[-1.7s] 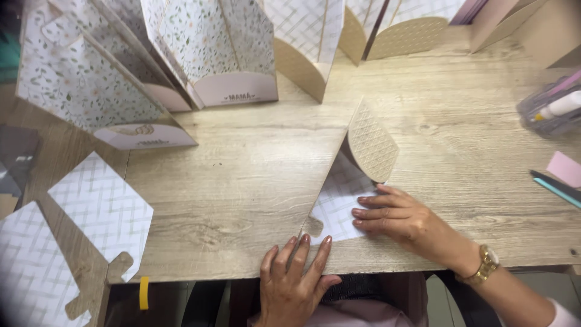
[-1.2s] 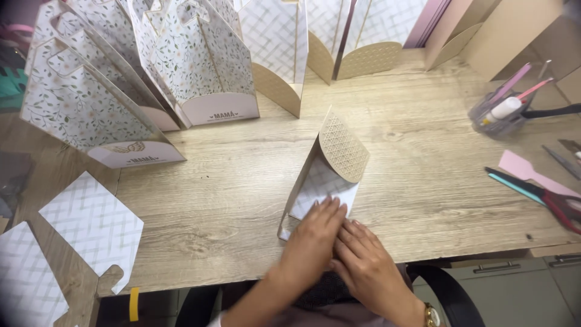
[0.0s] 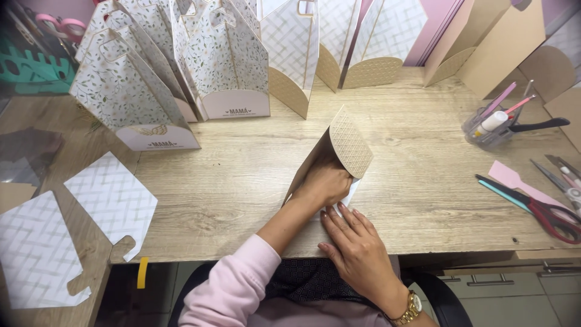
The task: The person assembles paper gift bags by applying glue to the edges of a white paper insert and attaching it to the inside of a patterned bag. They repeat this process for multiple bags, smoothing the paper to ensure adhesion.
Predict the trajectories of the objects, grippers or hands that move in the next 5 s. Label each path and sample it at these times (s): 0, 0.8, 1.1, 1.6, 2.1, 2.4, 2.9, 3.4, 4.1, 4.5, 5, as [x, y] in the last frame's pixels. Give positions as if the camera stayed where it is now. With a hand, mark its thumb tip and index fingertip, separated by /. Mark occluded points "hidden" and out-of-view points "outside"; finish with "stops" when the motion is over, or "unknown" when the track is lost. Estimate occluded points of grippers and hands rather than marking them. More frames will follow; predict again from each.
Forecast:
tan cardstock gift bag with embossed curved flap: [334, 160] [329, 158] [328, 160] [319, 169] [324, 166] [333, 166] [335, 164] [334, 164] [338, 165] [337, 158] [330, 165]
left hand: [349, 174]/[345, 183] [351, 167]/[341, 174] [335, 183]/[335, 190] [325, 236]/[326, 206] [323, 267]/[307, 234] [303, 247]/[309, 231] [303, 238]/[310, 227] [302, 237]/[311, 225] [297, 216]/[288, 198] [314, 205]/[292, 165] [86, 232]/[56, 233]
right hand: [321, 244]/[322, 214] [324, 240]/[324, 214] [327, 235]/[326, 215] [335, 235]/[330, 212] [323, 230]/[322, 207] [304, 226]/[299, 203] [312, 246]/[306, 216] [352, 220]/[341, 190] [367, 209]/[367, 189] [349, 217]/[396, 178] [344, 214]/[385, 179]

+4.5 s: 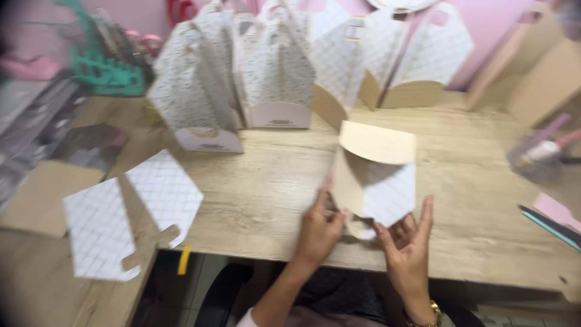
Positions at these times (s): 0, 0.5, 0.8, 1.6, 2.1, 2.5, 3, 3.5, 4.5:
white lattice-patterned paper insert: [98, 229] [98, 229] [106, 223] [195, 200] [278, 179] [287, 196] [283, 202] [277, 201] [273, 199]
white glue bottle with yellow tip: [541, 152] [541, 152] [541, 152] [541, 152] [557, 155] outside [366, 266] [332, 266] [346, 261]
left hand: [346, 212]/[329, 172] [144, 210]/[121, 208] [112, 218]/[66, 228] unknown
right hand: [380, 227]/[431, 196] [375, 223]/[419, 194] [370, 223]/[409, 195] [468, 215]/[494, 197] [540, 154]/[568, 158] outside [369, 266]/[371, 255] [329, 267]/[336, 260] [344, 258]/[347, 259]

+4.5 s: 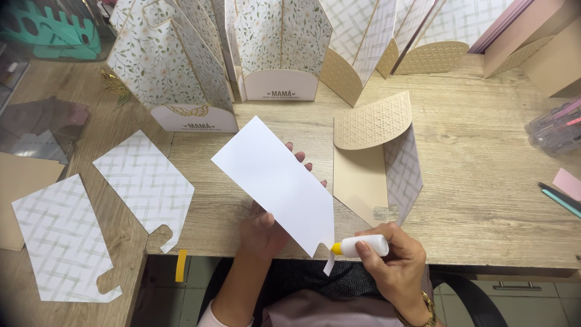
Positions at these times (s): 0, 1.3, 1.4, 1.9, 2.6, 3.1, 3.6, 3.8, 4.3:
white lattice-patterned paper insert: [277, 184] [277, 184] [277, 183] [279, 185] [287, 190] [301, 197] [302, 200] stops
white glue bottle with yellow tip: [361, 246] [364, 251] [364, 244] [362, 218] [363, 196] [358, 178] [354, 152] [350, 140] [340, 118]
left hand: [272, 218]/[285, 149] [272, 217]/[285, 149] [270, 217]/[286, 149] [271, 221]/[290, 149] [275, 232]/[298, 154] [285, 235]/[308, 157] [290, 237]/[314, 162] [291, 237]/[316, 162] [296, 238]/[321, 166]
right hand: [360, 243]/[361, 242] [363, 248]/[367, 248] [362, 241]/[365, 240] [363, 213]/[363, 216] [363, 191]/[367, 201] [360, 170]/[364, 179] [356, 144]/[359, 151] [352, 133]/[356, 140] [337, 112]/[346, 125]

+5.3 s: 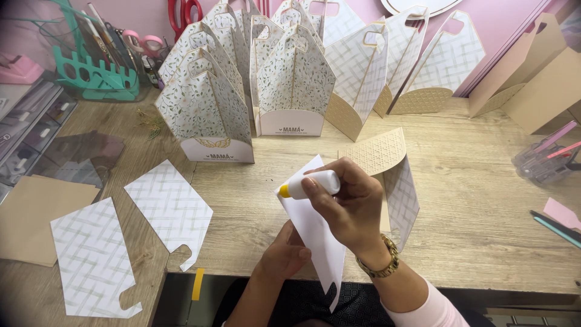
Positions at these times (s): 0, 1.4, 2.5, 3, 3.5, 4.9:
tan cardstock gift bag with embossed curved flap: [386, 174] [386, 174] [386, 174] [386, 174] [397, 179] [389, 189]
white lattice-patterned paper insert: [313, 227] [298, 211] [309, 212] [341, 232] [398, 257] [400, 211]
white glue bottle with yellow tip: [311, 185] [343, 265] [548, 156] stops
left hand: [311, 252]/[322, 217] [295, 240]/[309, 187] [304, 238]/[322, 191] [331, 253]/[341, 202] [349, 191]/[356, 126] [357, 219]/[325, 164]
right hand: [307, 184]/[317, 188] [338, 264]/[340, 262] [543, 150]/outside [430, 309]/[395, 281] [450, 286]/[543, 286] [417, 220]/[467, 207]

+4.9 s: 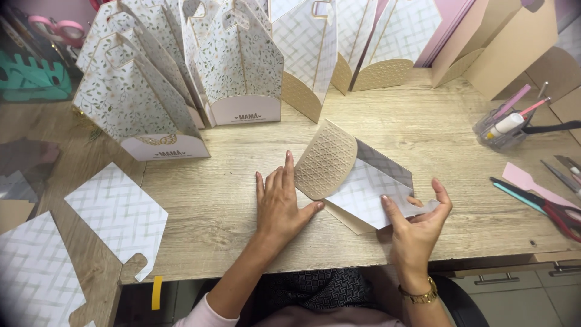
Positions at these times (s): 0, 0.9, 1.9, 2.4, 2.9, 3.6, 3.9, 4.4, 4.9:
left hand: [326, 205]/[289, 152] [320, 208]/[298, 159] [377, 245]/[370, 215] [378, 242]/[371, 215] [375, 242]/[370, 216] [370, 243]/[366, 214] [371, 240]/[366, 213] [370, 237]/[365, 215] [381, 256]/[374, 220]
right hand: [384, 201]/[432, 182] [376, 193]/[434, 165] [378, 192]/[425, 164] [377, 192]/[424, 163] [414, 200]/[464, 174] [402, 212]/[431, 174] [402, 212]/[431, 173] [420, 274]/[417, 265] [348, 288]/[344, 270]

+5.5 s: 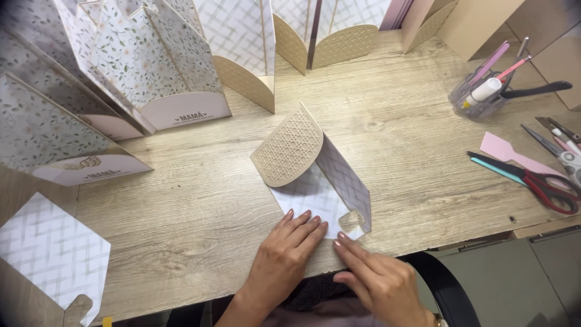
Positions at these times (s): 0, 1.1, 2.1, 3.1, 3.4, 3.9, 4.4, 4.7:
tan cardstock gift bag with embossed curved flap: [309, 170] [316, 166] [316, 163] [309, 168] [311, 166] [313, 170] [326, 160] [327, 161]
left hand: [311, 242]/[325, 225] [322, 205]/[325, 175] [323, 195]/[321, 181] [322, 276]/[308, 231] [332, 278]/[313, 229] [331, 267]/[320, 234] [330, 196]/[331, 176] [330, 168]/[322, 191]
right hand: [333, 275]/[336, 245] [318, 262]/[330, 220] [323, 253]/[333, 220] [349, 268]/[344, 240] [351, 269]/[347, 240] [329, 254]/[336, 217] [324, 262]/[331, 223] [323, 262]/[330, 223]

